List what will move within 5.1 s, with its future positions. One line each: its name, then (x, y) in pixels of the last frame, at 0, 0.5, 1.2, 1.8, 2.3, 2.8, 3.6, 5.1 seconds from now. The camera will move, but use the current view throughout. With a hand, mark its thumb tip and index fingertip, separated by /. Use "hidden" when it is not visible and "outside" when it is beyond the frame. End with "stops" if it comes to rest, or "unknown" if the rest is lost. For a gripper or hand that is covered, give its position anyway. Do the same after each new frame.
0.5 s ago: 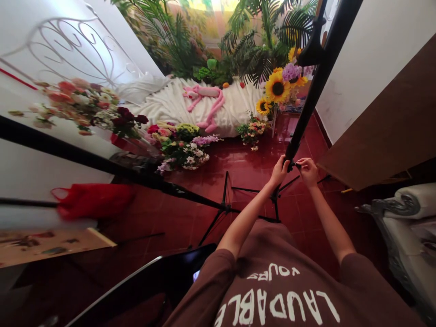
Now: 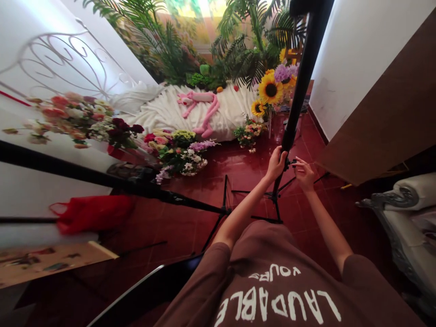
black telescopic light stand: (287, 144) (288, 142) (286, 148) (284, 160) stops
black telescopic light stand: (157, 193) (157, 193) (157, 193) (157, 193) (157, 193) (157, 193) (147, 188) (136, 184)
left hand: (286, 150)/(287, 150) (289, 137)/(293, 136) (289, 138)/(294, 136) (260, 192)/(261, 195) (160, 211)/(172, 205) (154, 199)/(165, 194) (158, 199)/(162, 195) (95, 187)/(119, 177)
right hand: (294, 167)/(293, 165) (293, 163)/(294, 162) (291, 162)/(293, 160) (292, 171)/(293, 169) (263, 198)/(264, 194) unknown

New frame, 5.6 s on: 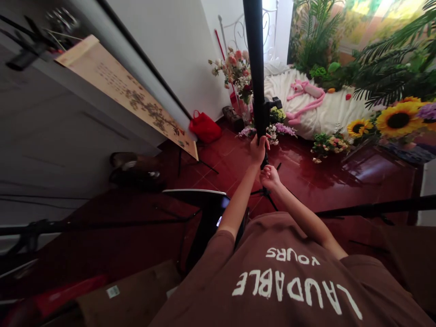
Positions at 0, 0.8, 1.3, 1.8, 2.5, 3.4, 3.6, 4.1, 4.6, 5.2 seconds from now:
black telescopic light stand: (368, 210) (368, 210) (368, 210) (403, 202) (397, 198) (402, 201) (398, 199) (384, 199) (381, 200) (378, 198)
left hand: (263, 135)/(269, 138) (295, 187)/(297, 190) (386, 204)/(388, 200) (395, 207)/(389, 211) (397, 209)/(389, 213) (393, 210)/(388, 212) (385, 206)/(387, 210) (381, 201)/(386, 209) (378, 201)/(383, 208) (375, 203)/(380, 206)
right hand: (264, 167)/(270, 169) (344, 201)/(341, 201) (401, 221)/(383, 220) (392, 215)/(383, 223) (390, 225)/(396, 224) outside (423, 205)/outside (400, 219)/outside (400, 223)/(398, 217) (394, 218)/(393, 213)

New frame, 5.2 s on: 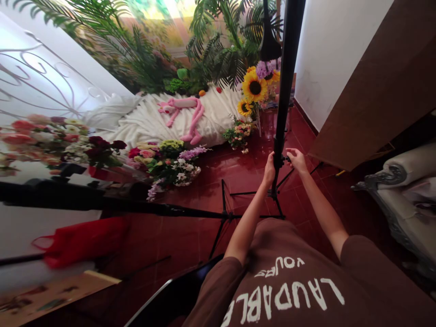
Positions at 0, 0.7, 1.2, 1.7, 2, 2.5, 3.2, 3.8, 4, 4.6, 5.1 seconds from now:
black telescopic light stand: (279, 146) (284, 154) stops
black telescopic light stand: (153, 208) (153, 208) (153, 208) (136, 198) (134, 200) (125, 205) (138, 204) (143, 203) (144, 204) (149, 207) (149, 207)
left hand: (271, 156)/(277, 153) (157, 231)/(169, 224) (138, 213)/(157, 204) (136, 213)/(155, 205) (136, 214)/(156, 206) (143, 214)/(156, 204) (155, 210)/(155, 203) (153, 212)/(158, 205) (153, 211)/(158, 204) (222, 208)/(218, 205) (262, 169)/(263, 164)
right hand: (288, 153)/(286, 150) (269, 190)/(268, 188) (237, 198)/(237, 199) (168, 210)/(185, 212) (173, 219)/(180, 213) (48, 221)/(1, 188) (128, 220)/(108, 199) (177, 210)/(174, 209) (176, 212)/(174, 210) (240, 204)/(238, 199) (282, 170)/(282, 174)

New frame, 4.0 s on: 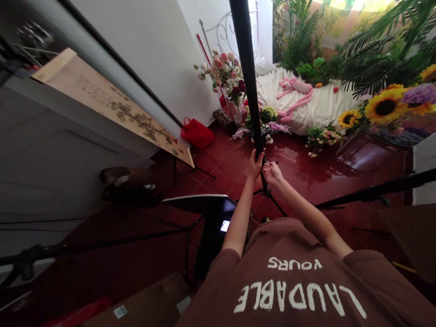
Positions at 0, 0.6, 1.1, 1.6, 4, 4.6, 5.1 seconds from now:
black telescopic light stand: (368, 193) (368, 193) (368, 193) (378, 182) (366, 181) (368, 192) (368, 192)
left hand: (263, 152)/(263, 150) (286, 186)/(283, 181) (354, 190)/(356, 186) (380, 195)/(381, 186) (369, 199)/(366, 191) (260, 169)/(262, 171) (262, 153)/(259, 149)
right hand: (267, 163)/(270, 161) (300, 196)/(303, 191) (368, 206)/(363, 209) (385, 204)/(386, 203) (379, 203)/(383, 201) (322, 205)/(320, 202) (293, 192)/(290, 194)

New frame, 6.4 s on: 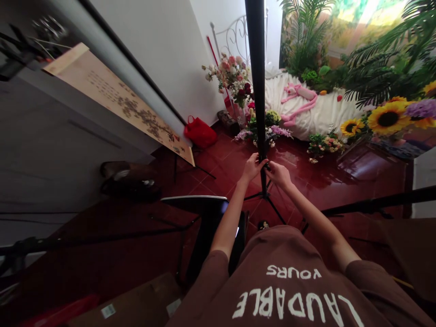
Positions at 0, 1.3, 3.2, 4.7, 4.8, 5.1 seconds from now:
black telescopic light stand: (368, 204) (368, 204) (385, 193) (388, 195) (379, 194) (378, 195)
black telescopic light stand: (262, 147) (262, 148) (272, 156) stops
left hand: (266, 159)/(263, 156) (264, 136)/(267, 135) (389, 205)/(388, 202) (389, 209)/(386, 201) (391, 212)/(387, 199) (386, 214)/(385, 193)

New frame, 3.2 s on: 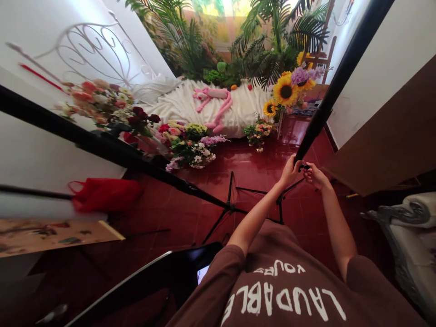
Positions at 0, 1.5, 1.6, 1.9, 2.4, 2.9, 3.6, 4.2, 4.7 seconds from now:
black telescopic light stand: (303, 150) (303, 151) (300, 153) (300, 155) (301, 152) (301, 153) (299, 155) (300, 161) (300, 161)
black telescopic light stand: (178, 183) (178, 183) (178, 183) (178, 183) (178, 183) (178, 183) (178, 183) (178, 183) (153, 174)
left hand: (300, 160)/(301, 158) (302, 163)/(300, 157) (304, 165)/(300, 156) (304, 167)/(297, 152) (302, 165)/(300, 161) (304, 164)/(300, 161) (294, 173)/(292, 165) (165, 197)/(172, 197) (166, 182)/(181, 179)

